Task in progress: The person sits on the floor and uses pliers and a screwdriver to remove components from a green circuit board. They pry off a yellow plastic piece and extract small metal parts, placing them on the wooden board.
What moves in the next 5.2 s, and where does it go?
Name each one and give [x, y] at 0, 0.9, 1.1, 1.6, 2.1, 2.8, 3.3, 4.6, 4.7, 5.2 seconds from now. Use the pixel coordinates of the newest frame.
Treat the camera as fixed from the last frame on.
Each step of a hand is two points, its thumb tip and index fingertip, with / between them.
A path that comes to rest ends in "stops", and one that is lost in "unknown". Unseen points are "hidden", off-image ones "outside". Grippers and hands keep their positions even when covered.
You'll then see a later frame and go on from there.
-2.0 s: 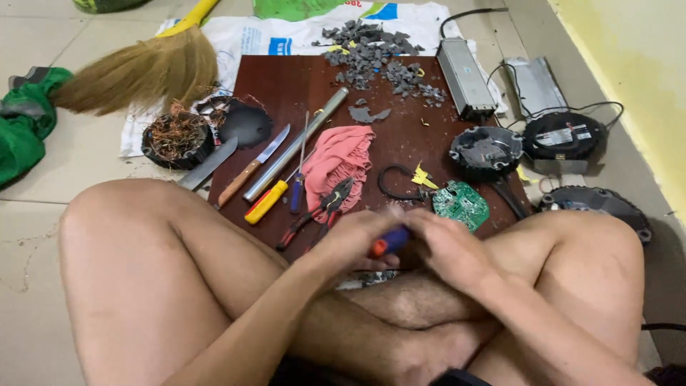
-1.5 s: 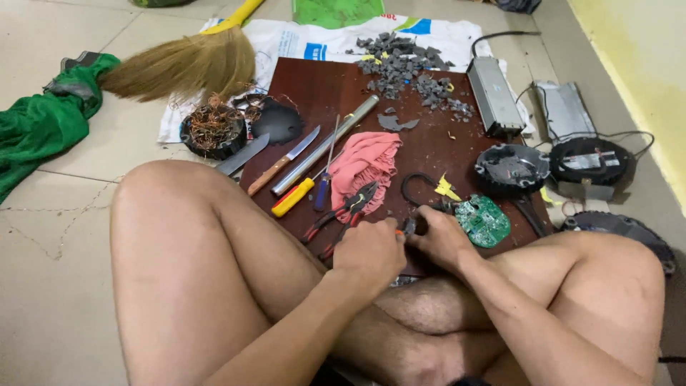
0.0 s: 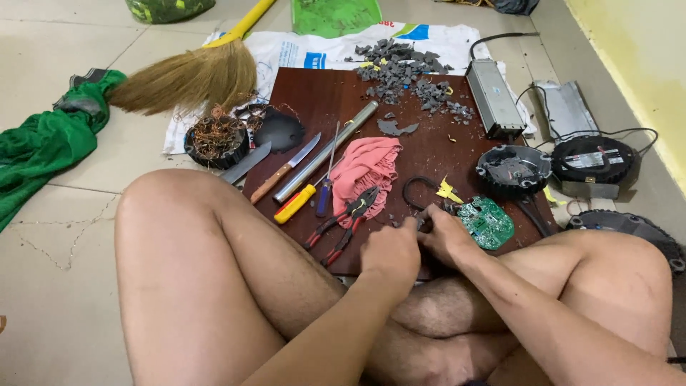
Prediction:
blue and orange screwdriver: hidden [387, 251] [369, 230] [384, 228] [375, 228] [382, 225] [382, 225] [383, 224] [385, 228] [398, 247]
small black and yellow electronic component: [422, 223] [411, 222] [409, 226] [405, 235] [405, 224] [404, 225] [403, 228] [398, 228] [404, 235] [408, 234]
left hand: [406, 236]/[409, 234] [394, 220]/[399, 240] [390, 228]/[386, 241] [401, 227]/[397, 234] [400, 224]/[388, 227] [405, 232]/[397, 227] [404, 232]/[396, 225] [404, 243]/[397, 227] [399, 247]/[393, 233] [392, 255]/[390, 255]
right hand: [414, 239]/[422, 221] [412, 235]/[414, 218] [408, 237]/[412, 224] [413, 241]/[407, 236] [417, 232]/[409, 210] [414, 232]/[409, 217] [411, 239]/[412, 231] [402, 229]/[407, 231] [405, 233]/[411, 230] [404, 248]/[412, 235]

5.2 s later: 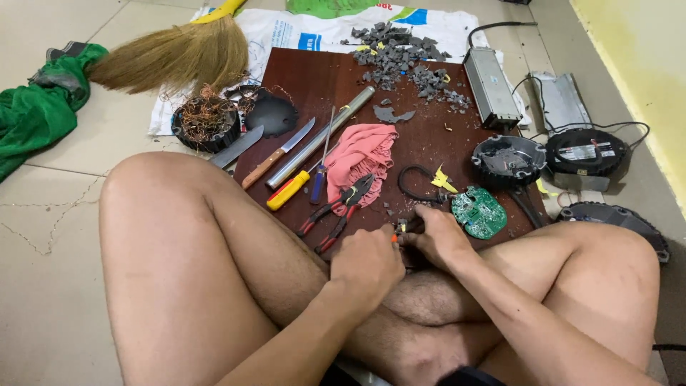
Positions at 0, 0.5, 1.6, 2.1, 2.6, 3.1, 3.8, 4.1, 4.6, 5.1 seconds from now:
blue and orange screwdriver: [394, 239] hidden [408, 227] [379, 215] [381, 215] [381, 215] [379, 217] [380, 216] [382, 214] [396, 213]
small black and yellow electronic component: [404, 226] [415, 223] [417, 220] [413, 221] [400, 223] [412, 224] [411, 219] [410, 226] [406, 217] [406, 219]
left hand: [389, 247]/[386, 247] [397, 245]/[396, 244] [407, 227]/[414, 231] [386, 221]/[379, 207] [406, 232]/[404, 229] [395, 235]/[399, 235] [387, 235]/[384, 225] [371, 239]/[363, 216] [385, 214]/[380, 220] [391, 201]/[381, 198]
right hand: [400, 240]/[408, 227] [402, 236]/[408, 227] [410, 231]/[415, 222] [404, 231]/[421, 221] [410, 224]/[406, 220] [416, 225]/[414, 222] [415, 223]/[415, 219] [414, 216]/[415, 217] [412, 231]/[412, 219] [414, 227]/[409, 221]

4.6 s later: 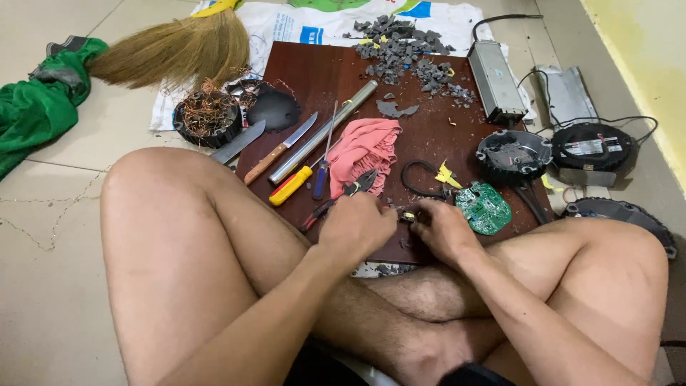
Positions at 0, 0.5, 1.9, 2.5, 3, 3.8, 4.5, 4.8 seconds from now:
blue and orange screwdriver: [384, 212] [398, 211] [411, 196] [412, 195] [417, 198] [468, 196] [464, 193] [462, 195]
silver metal pipe: [323, 132] [323, 132] [331, 138] [397, 147] [447, 140] [334, 145] [307, 144] [307, 144]
left hand: [386, 212]/[381, 219] [393, 200]/[382, 197] [305, 183]/[288, 170] [368, 200]/[352, 210] [397, 225]/[365, 237] [329, 163]/[309, 171] [412, 210]/[397, 207] [412, 228]/[402, 214]
right hand: [414, 229]/[414, 217] [416, 226]/[411, 219] [395, 216]/[407, 210] [402, 218]/[412, 213] [404, 221]/[415, 212] [436, 200]/[449, 212] [405, 224]/[411, 210] [404, 227]/[403, 218]

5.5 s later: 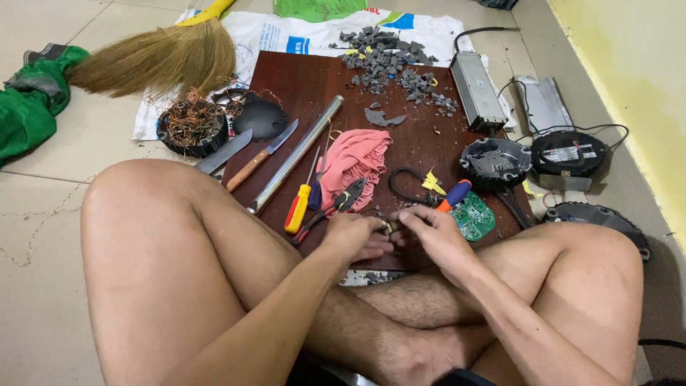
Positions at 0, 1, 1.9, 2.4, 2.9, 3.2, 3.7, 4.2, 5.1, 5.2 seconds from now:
blue and orange screwdriver: [451, 199] [450, 198] [450, 194] [445, 193] [443, 191] [433, 187] [429, 190] [426, 193] [414, 199] [414, 199]
left hand: [378, 221]/[371, 221] [375, 225]/[376, 227] [378, 231]/[381, 222] [385, 217]/[387, 220] [383, 219]/[385, 225] [395, 222]/[396, 226] [384, 242]/[380, 220] [376, 238]/[378, 222] [381, 240]/[376, 229] [380, 241]/[376, 230]
right hand: [402, 215]/[393, 215] [390, 234]/[391, 214] [431, 197]/[437, 210] [435, 196]/[429, 203] [429, 198]/[436, 194] [410, 204]/[418, 194] [408, 213]/[411, 207] [403, 214]/[409, 208] [395, 220]/[407, 210] [396, 221]/[408, 211]

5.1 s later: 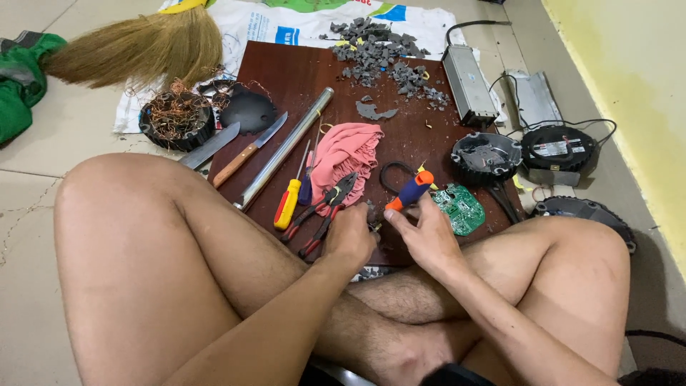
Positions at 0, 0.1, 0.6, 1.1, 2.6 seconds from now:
blue and orange screwdriver: [406, 195] [406, 195] [402, 198] [396, 198] [387, 203]
silver metal pipe: [285, 148] [285, 148] [285, 148] [295, 148] [401, 139]
left hand: [373, 236]/[368, 226] [372, 237]/[368, 226] [316, 178]/[310, 171] [299, 179]/[271, 173] [362, 231]/[330, 241]
right hand: [387, 216]/[399, 206] [388, 217]/[399, 207] [383, 219]/[397, 211] [376, 220]/[392, 211] [379, 230]/[388, 197]

